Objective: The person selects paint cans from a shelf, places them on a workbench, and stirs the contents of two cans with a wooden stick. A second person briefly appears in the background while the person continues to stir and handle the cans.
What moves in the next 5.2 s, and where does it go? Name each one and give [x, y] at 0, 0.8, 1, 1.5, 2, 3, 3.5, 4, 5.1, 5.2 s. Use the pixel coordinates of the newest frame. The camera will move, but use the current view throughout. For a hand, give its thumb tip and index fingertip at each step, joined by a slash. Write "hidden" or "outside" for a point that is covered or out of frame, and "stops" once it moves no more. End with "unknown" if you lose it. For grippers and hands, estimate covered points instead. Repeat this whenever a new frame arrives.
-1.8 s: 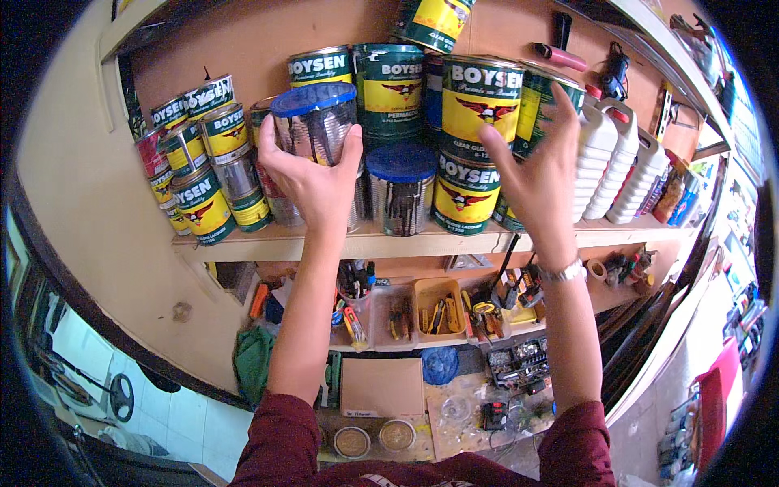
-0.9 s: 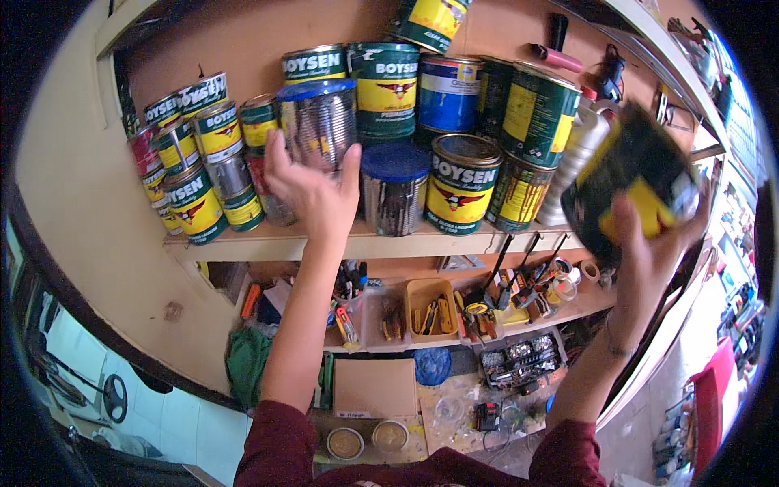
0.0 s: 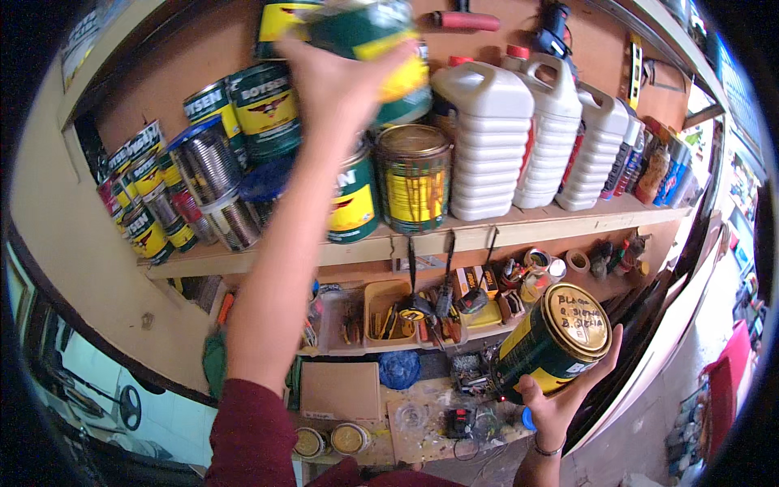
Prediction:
Boysen can with handwritten gold lid: [551, 345] [515, 345] [522, 348] [527, 347] [515, 343] [498, 357] [515, 366] [529, 371] [496, 375] [498, 376]
large green Boysen can: [371, 58] [239, 126] [236, 125] [240, 122] [241, 136] [249, 141] [251, 135] stops
Boysen can with brown drips: [414, 179] [414, 179] [414, 179] [414, 179] [414, 179] [414, 179] [414, 179] [416, 168] [325, 319] [336, 317]
left hand: [411, 53]/[326, 23] [265, 112]/[176, 118] [268, 110]/[174, 120] [274, 109]/[173, 117] [271, 123]/[174, 125] [261, 174]/[174, 176] [436, 192]/[411, 142] [452, 181]/[413, 169] [348, 344]/[252, 320] [360, 342]/[263, 316]
right hand: [527, 377]/[620, 326] [490, 395]/[572, 319] [501, 391]/[579, 325] [512, 383]/[582, 321] [502, 381]/[576, 313] [486, 395]/[563, 321] [501, 404]/[576, 339] [515, 410]/[584, 350] [479, 415]/[543, 353] [483, 414]/[544, 354]

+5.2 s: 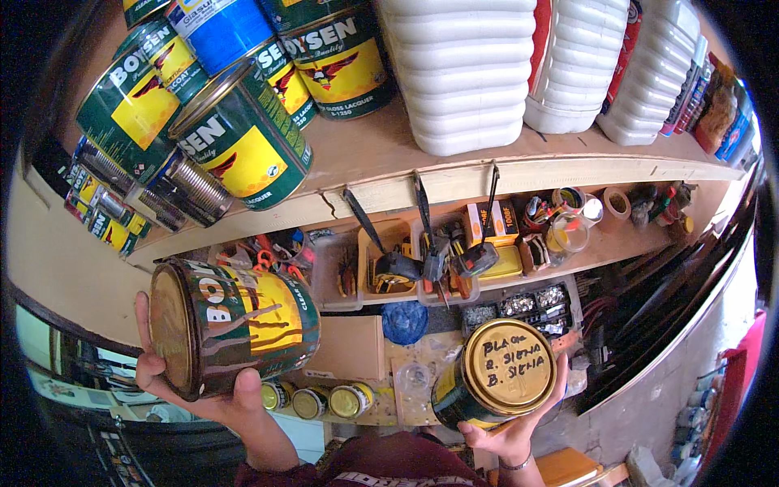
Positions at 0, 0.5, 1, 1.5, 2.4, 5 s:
Boysen can with handwritten gold lid: [495, 377] [522, 369] [532, 369] [524, 393] [467, 411] hidden
Boysen can with brown drips: [234, 328] [258, 328] [232, 214] [328, 96] [323, 121] [323, 121]
green and yellow Boysen lacquer can: [241, 139] [241, 139] [241, 139] [241, 139] [127, 236] [258, 141]
left hand: [248, 374]/[147, 340] [286, 391]/[150, 348] [249, 237]/[87, 244] [375, 106]/[234, 79] [130, 236]/[68, 251] [295, 397]/[266, 397]
right hand: [462, 433]/[563, 352] [486, 425]/[576, 353] [498, 422]/[590, 351] [497, 422]/[602, 357] [439, 440]/[565, 357] unknown

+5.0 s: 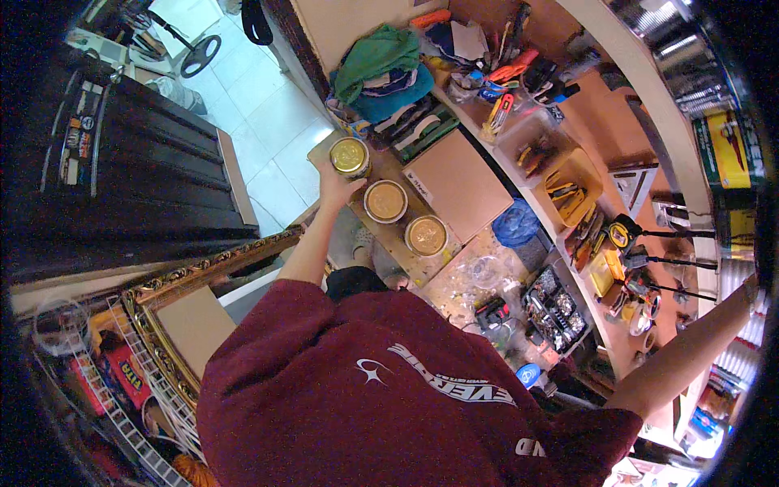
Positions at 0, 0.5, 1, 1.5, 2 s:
Boysen automotive lacquer can with shiny gold lid: [349, 157] [332, 165] [281, 94] [289, 117] [345, 163]
left hand: [359, 179]/[329, 153] [336, 163]/[300, 135] [262, 81]/[218, 59] [293, 117]/[244, 83] [347, 174]/[323, 131]

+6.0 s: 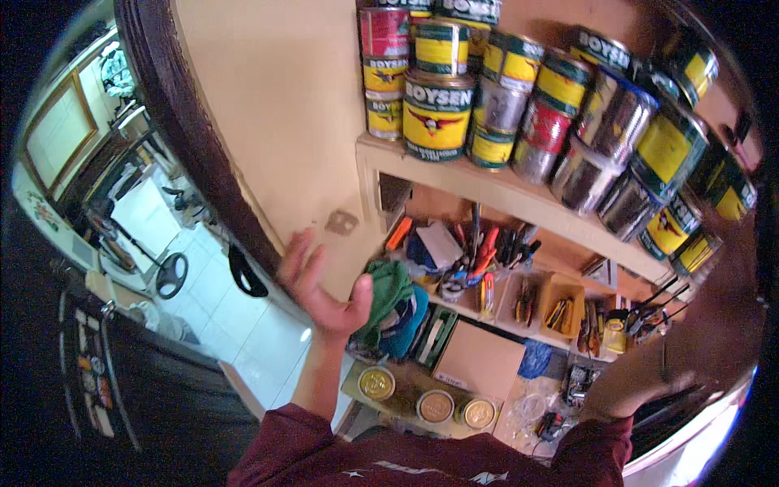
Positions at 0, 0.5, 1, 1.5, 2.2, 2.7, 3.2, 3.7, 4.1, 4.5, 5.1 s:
small red can: [385, 33] [385, 33] [385, 33] [377, 40] outside [518, 246] [513, 307] [518, 342] [482, 357] [478, 351] [470, 340]
small Boysen can with gold lid: [441, 49] [441, 49] [441, 49] [441, 49] [441, 49] [433, 50] [346, 28] [355, 275] [357, 298] [341, 311] [343, 322]
Boysen clear gloss lacquer can with brownish lid: [437, 117] [437, 117] [437, 117] [437, 117] [437, 117] [437, 117] [437, 117] [437, 117] [437, 117] [437, 117] [420, 110]
left hand: [368, 276]/[318, 246] [265, 210]/[181, 215] [264, 216]/[189, 221] [344, 259]/[287, 228] [365, 177]/[331, 148] [443, 56]/[393, 17] [369, 31]/[292, 10] [362, 290]/[314, 230] [366, 320]/[325, 256] [351, 335]/[315, 278] [352, 348]/[322, 291]

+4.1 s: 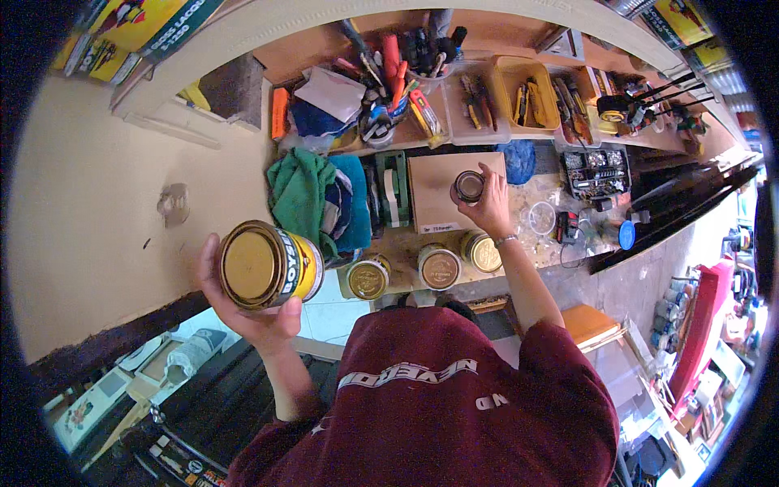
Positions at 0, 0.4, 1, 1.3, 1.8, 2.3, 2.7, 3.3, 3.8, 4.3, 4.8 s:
small Boysen can with gold lid: [269, 265] [268, 276] [280, 278] [286, 275] [292, 273] [297, 264] [294, 261] [308, 256] [297, 264] [195, 259] hidden
Boysen clear gloss lacquer can with brownish lid: [140, 27] [140, 27] outside outside [312, 2] [462, 186] [465, 201] [494, 135] outside outside outside
left hand: [293, 299]/[203, 241] [300, 299]/[219, 263] [313, 304]/[240, 262] [314, 301]/[245, 258] [320, 297]/[252, 254] [322, 292]/[256, 241] [325, 288]/[253, 236] [338, 284]/[263, 238] [327, 291]/[255, 247] [240, 304]/[136, 239] unknown
right hand: [460, 202]/[483, 163] [369, 170]/[443, 91] [168, 36]/outside [160, 43]/outside [265, 164]/[461, 43] [380, 264]/[461, 193] [387, 283]/[444, 221] [391, 252]/[526, 165] [154, 74]/outside [174, 57]/outside outside

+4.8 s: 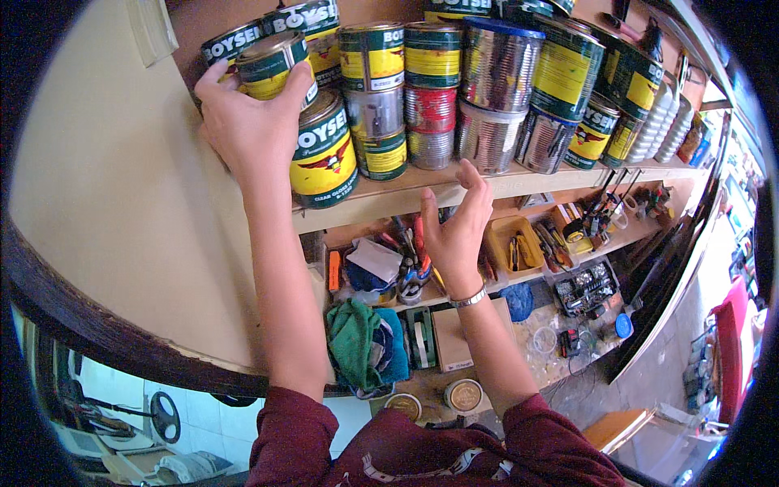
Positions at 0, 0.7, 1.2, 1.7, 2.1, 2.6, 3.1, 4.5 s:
left hand: [303, 68]/[224, 68] [385, 128]/[327, 90] [449, 218]/[424, 187] [440, 222]/[412, 193] [444, 208]/[414, 178] [521, 153]/[491, 103] [492, 198]/[466, 158] [369, 293]/[357, 283]
right hand: [424, 193]/[464, 161] [450, 100]/[482, 68] [417, 54]/outside [419, 52]/[433, 2] [426, 41]/outside [424, 55]/[429, 5] [495, 82]/[514, 58] [417, 155]/[463, 140]

